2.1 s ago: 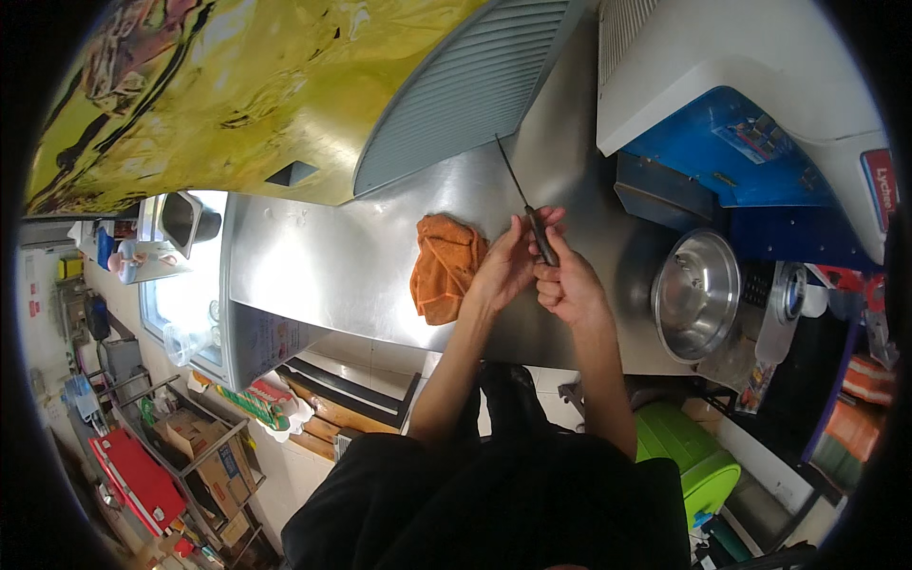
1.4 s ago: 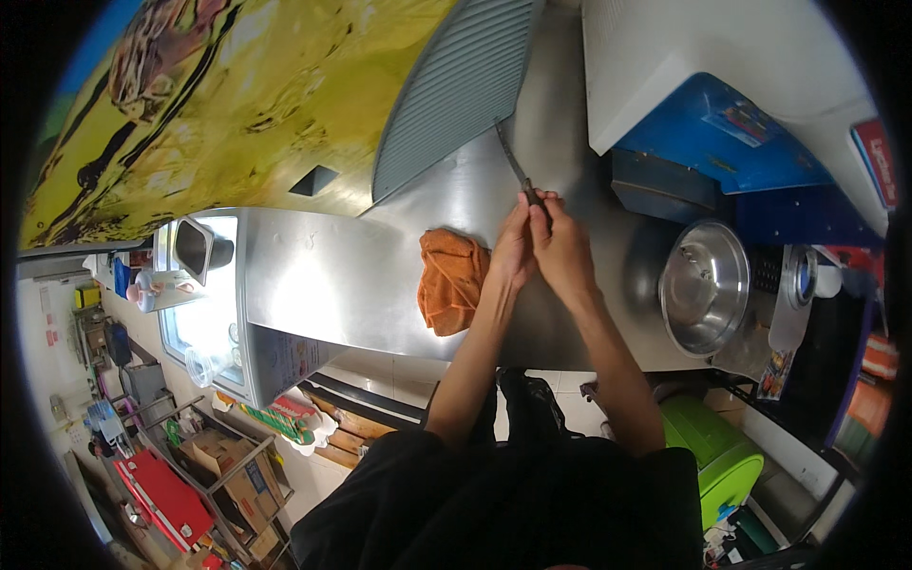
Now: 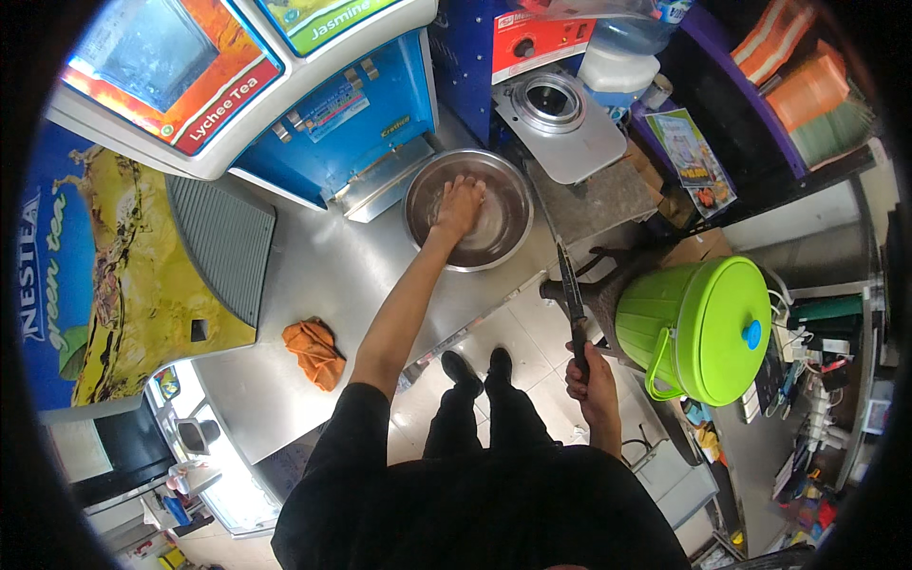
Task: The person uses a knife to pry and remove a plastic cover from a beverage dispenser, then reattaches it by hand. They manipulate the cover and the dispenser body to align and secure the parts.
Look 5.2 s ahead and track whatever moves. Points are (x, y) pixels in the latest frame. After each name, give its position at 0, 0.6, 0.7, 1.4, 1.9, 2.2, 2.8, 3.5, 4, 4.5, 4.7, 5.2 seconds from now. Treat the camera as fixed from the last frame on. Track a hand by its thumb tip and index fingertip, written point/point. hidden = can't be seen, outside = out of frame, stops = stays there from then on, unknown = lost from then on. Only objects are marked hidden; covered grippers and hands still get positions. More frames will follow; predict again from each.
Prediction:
black-handled kitchen knife: (571, 292) (436, 266) (361, 279) (102, 287) hidden hidden hidden (370, 303) (269, 342) stops
Nestea beverage dispenser: (135, 271) (135, 271) (135, 271) (95, 235) (116, 250) (121, 272) (115, 277) (180, 310) stops
left hand: (477, 201)/(480, 189) (278, 375)/(279, 370) (211, 417)/(214, 414) (136, 262)/(138, 258) (127, 297)/(128, 290) (133, 331)/(134, 322) (133, 340)/(134, 329) (229, 389)/(232, 386) (208, 344)/(207, 332) (204, 318)/(191, 316) stops
right hand: (590, 343)/(569, 348) (467, 326)/(465, 310) (402, 338)/(401, 326) (131, 319)/(133, 275) (162, 271)/(177, 224) (165, 213)/(179, 168) (150, 169)/(161, 132) (396, 325)/(402, 309) (281, 341)/(283, 331) (227, 327)/(232, 317) (224, 322)/(227, 313) (212, 319)/(214, 305)

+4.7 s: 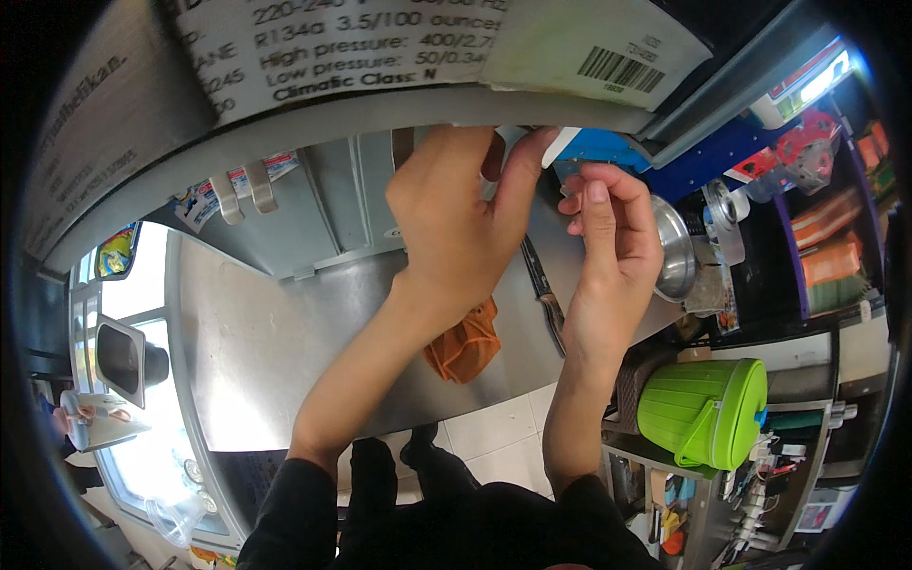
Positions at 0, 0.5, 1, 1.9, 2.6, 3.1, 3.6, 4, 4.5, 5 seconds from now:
left hand: (526, 142)/(511, 120) (520, 143)/(501, 123) (527, 138)/(517, 118) (487, 229)/(483, 184) (521, 166)/(512, 140) (523, 146)/(537, 139) (526, 133)/(535, 134) (528, 126)/(536, 136) (538, 119)/(535, 125) (546, 115)/(541, 118)
right hand: (587, 185)/(582, 178) (563, 163)/(568, 147) (608, 183)/(605, 168) (509, 220)/(505, 188) (536, 181)/(546, 158) (546, 160)/(555, 140) (598, 209)/(595, 179) (605, 217)/(596, 195) (615, 232)/(604, 218) (580, 281)/(591, 268)

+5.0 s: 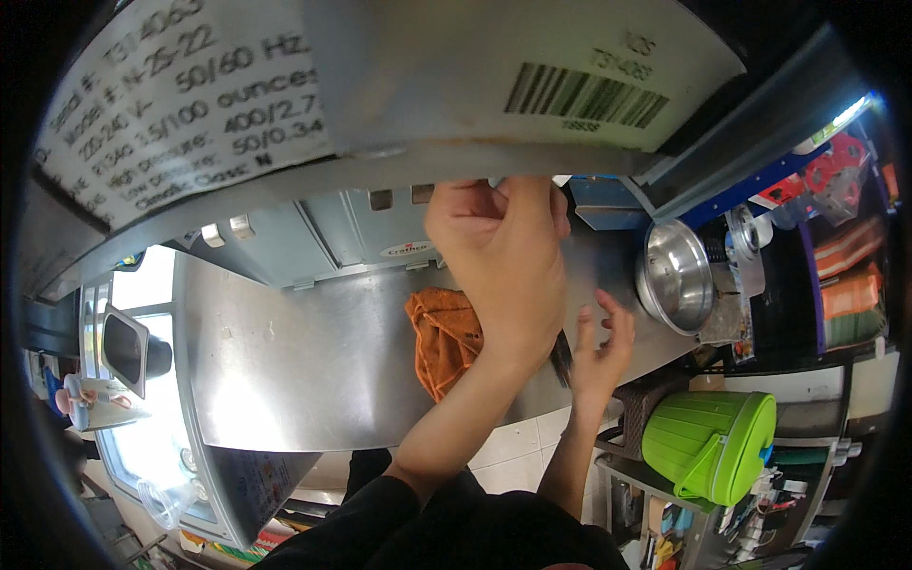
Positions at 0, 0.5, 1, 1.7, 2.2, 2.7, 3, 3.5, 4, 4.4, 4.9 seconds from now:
black-handled kitchen knife: (561, 356) (546, 302) (483, 319) (384, 314) (360, 301) (352, 299) (343, 291) (329, 286) (304, 283) (300, 262) (297, 255)
left hand: (536, 142)/(534, 143) (496, 159)/(482, 172) (471, 123)/(491, 112) (514, 140)/(504, 130) (453, 177)/(457, 166) (454, 161)/(471, 160) (451, 155)/(476, 162) (448, 123)/(484, 140) (307, 177)/(364, 189) (237, 454)/(251, 412) (225, 389)/(206, 353)
right hand: (587, 311)/(600, 297) (547, 336)/(562, 327) (470, 420)/(500, 389) (399, 446)/(428, 406) (375, 442)/(395, 401) (379, 451)/(387, 404) (358, 444)/(376, 403) (345, 443)/(333, 402) (344, 437)/(303, 391) (322, 409)/(287, 363) (300, 329)/(274, 291)

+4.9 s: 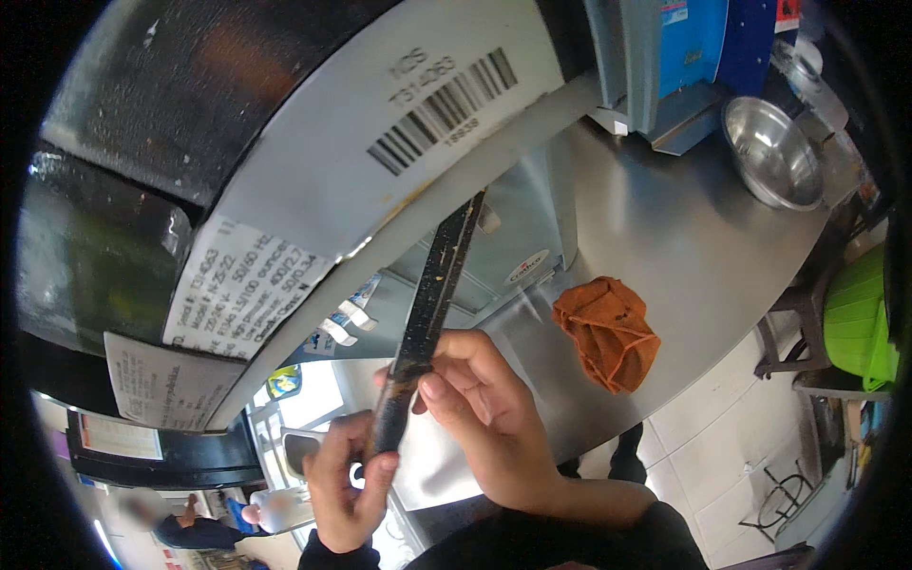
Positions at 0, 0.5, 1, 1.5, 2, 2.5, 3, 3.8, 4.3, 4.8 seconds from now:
black-handled kitchen knife: (423, 321) (399, 308) (379, 315) (344, 316) (335, 323) (349, 318) (338, 322) (357, 321) (370, 315) (367, 318)
left hand: (397, 451)/(375, 429) (366, 419)/(343, 397) (347, 409)/(325, 385) (310, 398)/(273, 371) (283, 423)/(261, 388) (310, 435)/(244, 404) (257, 450)/(257, 412) (245, 455)/(306, 423) (314, 446)/(273, 410) (298, 420)/(318, 395)
right hand: (435, 378)/(407, 357) (416, 327)/(399, 312) (522, 143)/(549, 125) (404, 248)/(403, 242) (415, 238)/(400, 248) (416, 238)/(409, 244) (426, 225)/(407, 241) (437, 233)/(407, 240) (450, 240)/(436, 223) (441, 229)/(426, 224)

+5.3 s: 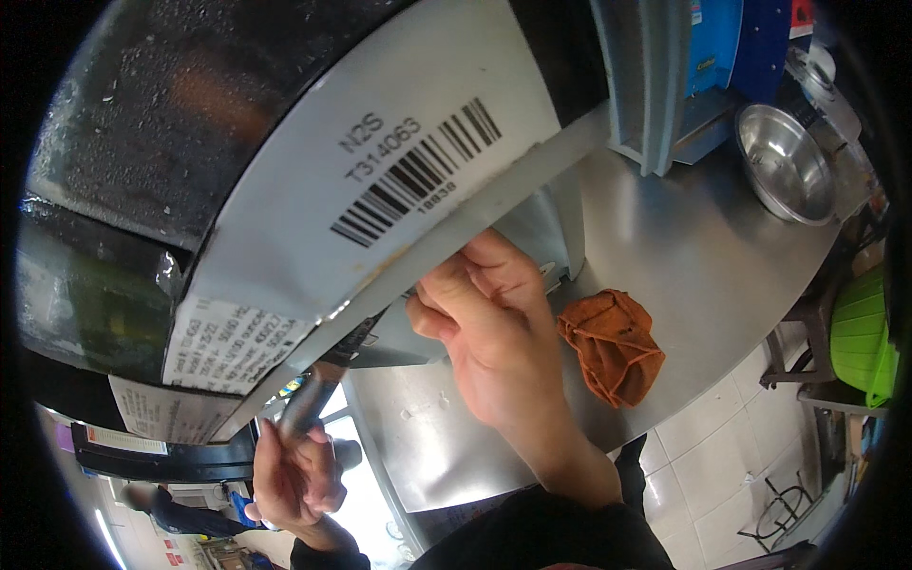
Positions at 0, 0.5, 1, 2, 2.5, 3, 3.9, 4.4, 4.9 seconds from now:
black-handled kitchen knife: (342, 352) (365, 344) (357, 341) (374, 338) (389, 328) (368, 340) (374, 334) (361, 342) (362, 330)
left hand: (250, 420)/(317, 415) (296, 461)/(265, 412) (288, 442)/(315, 414) (334, 453)/(301, 415) (318, 439)/(359, 425) (313, 436)/(310, 396) (320, 427)/(314, 407) (272, 411)/(334, 441) (320, 442)/(295, 421)
right hand: (438, 243)/(400, 259) (445, 266)/(430, 245) (450, 249)/(415, 231) (452, 252)/(426, 235) (471, 238)/(428, 227) (469, 236)/(445, 208) (448, 237)/(417, 212) (469, 231)/(420, 214) (442, 265)/(424, 248)

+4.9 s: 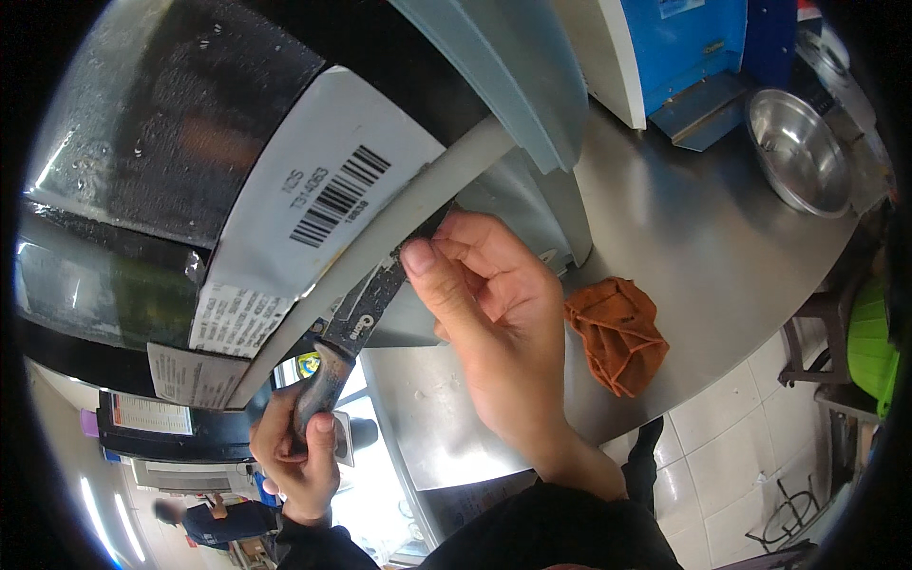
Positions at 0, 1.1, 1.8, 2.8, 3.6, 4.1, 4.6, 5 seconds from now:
black-handled kitchen knife: (361, 311) (362, 317) (343, 322) (348, 327) (367, 309) (361, 309) (335, 327) (352, 322)
left hand: (326, 412)/(306, 393) (294, 419)/(299, 358) (277, 382)/(328, 395) (312, 382)/(327, 355) (318, 391)/(320, 377) (328, 397)/(303, 373) (321, 370)/(291, 347) (330, 383)/(298, 360)
right hand: (415, 254)/(408, 239) (418, 219)/(389, 229) (416, 222)/(384, 239) (447, 215)/(423, 207) (472, 224)/(446, 200) (454, 218)/(435, 196) (452, 200)/(428, 181) (399, 250)/(433, 208)

